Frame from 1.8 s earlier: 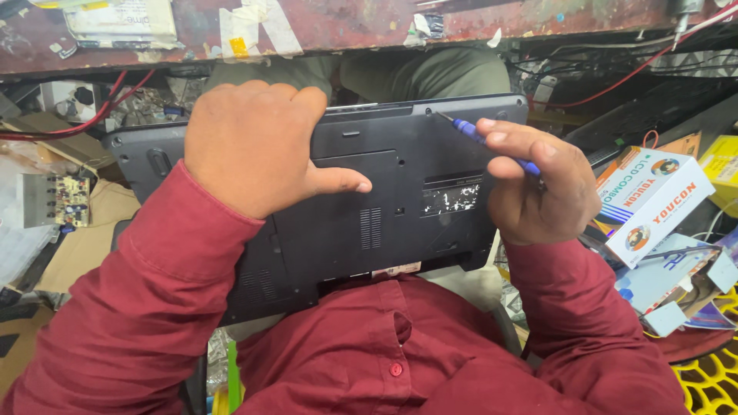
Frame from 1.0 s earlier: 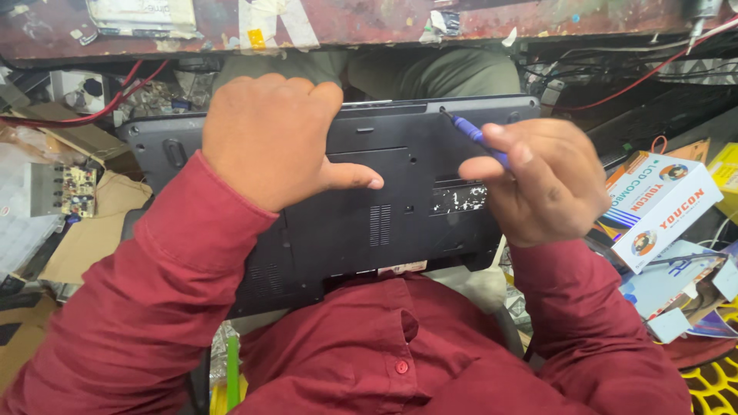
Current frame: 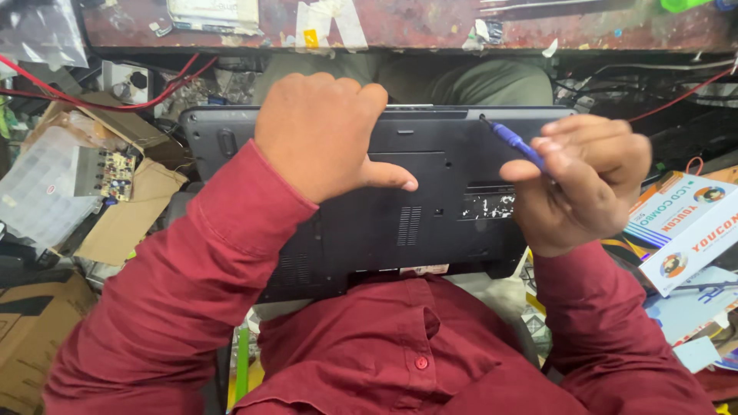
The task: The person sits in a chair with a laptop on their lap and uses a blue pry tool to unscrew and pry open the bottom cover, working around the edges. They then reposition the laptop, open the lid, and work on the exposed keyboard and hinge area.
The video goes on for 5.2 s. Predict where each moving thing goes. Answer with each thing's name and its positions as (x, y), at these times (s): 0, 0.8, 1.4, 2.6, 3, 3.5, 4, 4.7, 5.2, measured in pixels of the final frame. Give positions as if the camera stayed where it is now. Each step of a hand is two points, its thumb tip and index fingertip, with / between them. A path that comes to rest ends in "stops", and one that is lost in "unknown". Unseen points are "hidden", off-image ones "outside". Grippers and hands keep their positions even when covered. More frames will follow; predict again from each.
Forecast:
black laptop: (372, 204) (374, 207) (372, 203) (399, 210) (437, 229) (431, 231) (426, 233) (420, 225) (416, 226)
blue precision screwdriver: (526, 150) (517, 138) (575, 38) (528, 131) (525, 105) (447, 119) (465, 97) (457, 187) (437, 191)
left hand: (407, 191)/(355, 119) (404, 190)/(362, 107) (402, 186)/(352, 122) (380, 174)/(413, 100) (394, 213)/(383, 131) (390, 211)/(388, 104) (387, 211)/(381, 110) (409, 180)/(372, 137) (409, 180)/(366, 138)
right hand: (518, 144)/(552, 133) (519, 138)/(548, 134) (528, 32)/(648, 12) (468, 115)/(480, 117) (490, 128)/(503, 127) (398, 158)/(398, 147) (421, 129)/(418, 108) (441, 184)/(524, 190) (425, 177)/(480, 199)

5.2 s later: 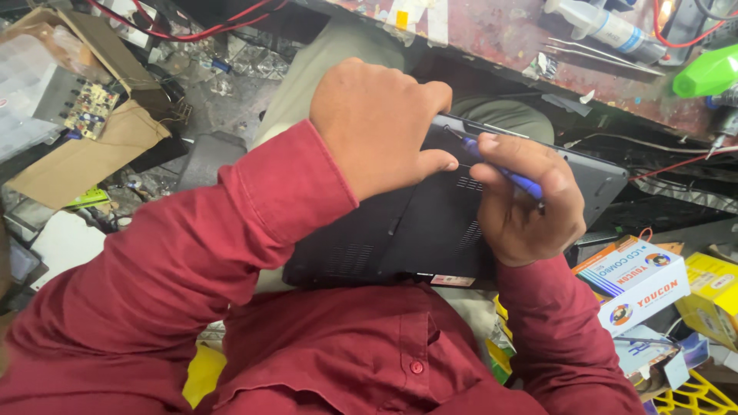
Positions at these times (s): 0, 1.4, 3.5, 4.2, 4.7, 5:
black laptop: (445, 210) (447, 215) (433, 199) (431, 208) stops
blue precision screwdriver: (502, 168) (495, 157) outside outside outside outside
left hand: (449, 166)/(420, 118) (437, 164)/(424, 120) outside outside/(409, 61) outside outside
right hand: (478, 161)/(562, 170) (469, 145)/(497, 161) outside outside outside outside

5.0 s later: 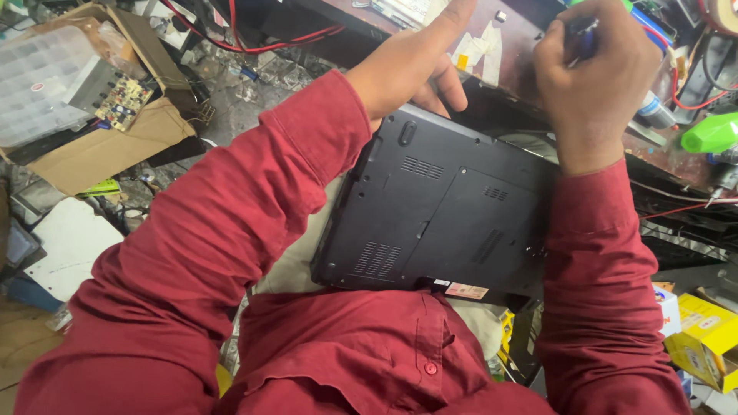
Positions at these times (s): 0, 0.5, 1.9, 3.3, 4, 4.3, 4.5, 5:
black laptop: (466, 221) (462, 223) (454, 223) (447, 227) (450, 226) (461, 220) (468, 227) (489, 230)
blue precision screwdriver: (586, 40) (638, 61) (520, 50) (400, 131) (406, 136) (407, 132) (420, 136) (433, 133)
left hand: outside/(462, 34) outside/(466, 75) outside outside outside outside/(441, 37) outside/(444, 87) outside/(456, 95)
right hand: (569, 41)/(570, 34) (580, 69)/(574, 62) (464, 64)/outside (393, 132)/(412, 125) (394, 144)/(404, 148) (387, 157)/(406, 144) (377, 158)/(403, 144) (398, 149)/(406, 150)

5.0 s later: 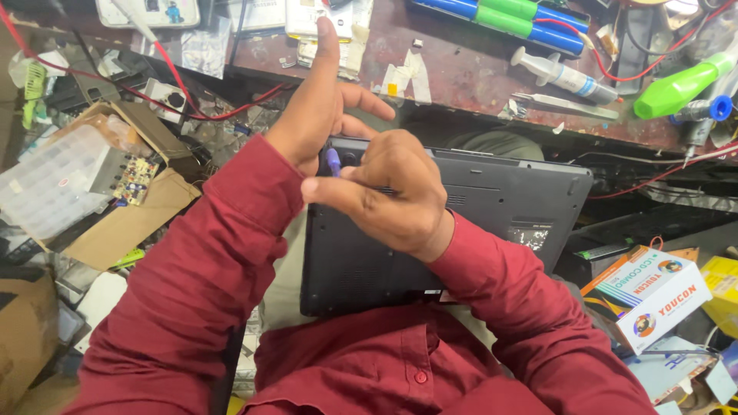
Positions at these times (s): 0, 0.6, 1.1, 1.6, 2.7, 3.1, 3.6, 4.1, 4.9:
black laptop: (438, 233) (446, 233) (444, 233) (435, 230) (414, 225) (413, 227) (413, 229) (415, 229) (421, 236)
blue precision screwdriver: (334, 165) (340, 166) (332, 158) (325, 149) hidden hidden (380, 245) (326, 274) (309, 274)
left hand: (319, 19)/(388, 119) (323, 21)/(390, 120) (317, 34)/(386, 120) (339, 51)/(394, 111) (373, 96)/(398, 111) (372, 100)/(397, 116) (377, 106)/(400, 124) (378, 102)/(400, 121) (360, 97)/(385, 117)
right hand: (314, 183)/(306, 185) (312, 192)/(307, 191) (311, 189)/(311, 195) (348, 162)/(336, 167) (361, 208)/(357, 207) (318, 230)/(313, 226) (397, 238)/(402, 230) (320, 299)/(323, 310) (300, 284)/(286, 291)

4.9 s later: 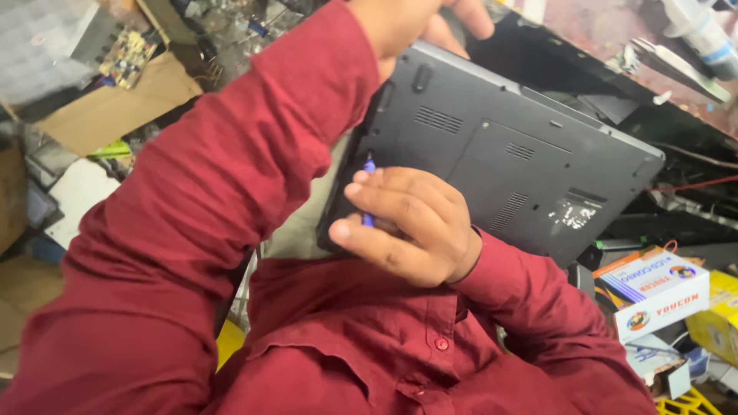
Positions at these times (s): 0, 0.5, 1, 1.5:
black laptop: (482, 187) (491, 185) stops
blue precision screwdriver: (369, 202) (403, 181) (413, 210) (398, 200)
left hand: outside/(481, 26) outside/(457, 34) outside/(447, 41) outside/(461, 20)
right hand: (351, 212)/(341, 216) (380, 211)/(378, 207) (408, 221)/(392, 218) (401, 217)/(375, 214)

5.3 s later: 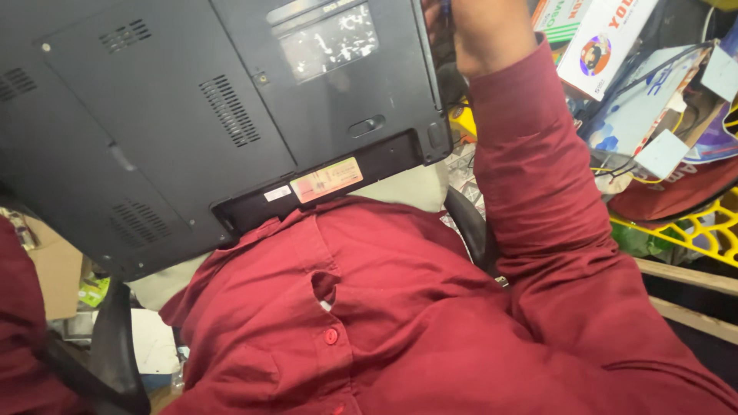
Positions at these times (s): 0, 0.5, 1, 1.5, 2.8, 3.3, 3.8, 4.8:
black laptop: (184, 110) (206, 108) (276, 101) (263, 85) (233, 69) (215, 67) (205, 77) outside
blue precision screwdriver: hidden outside outside hidden hidden hidden outside (449, 158)

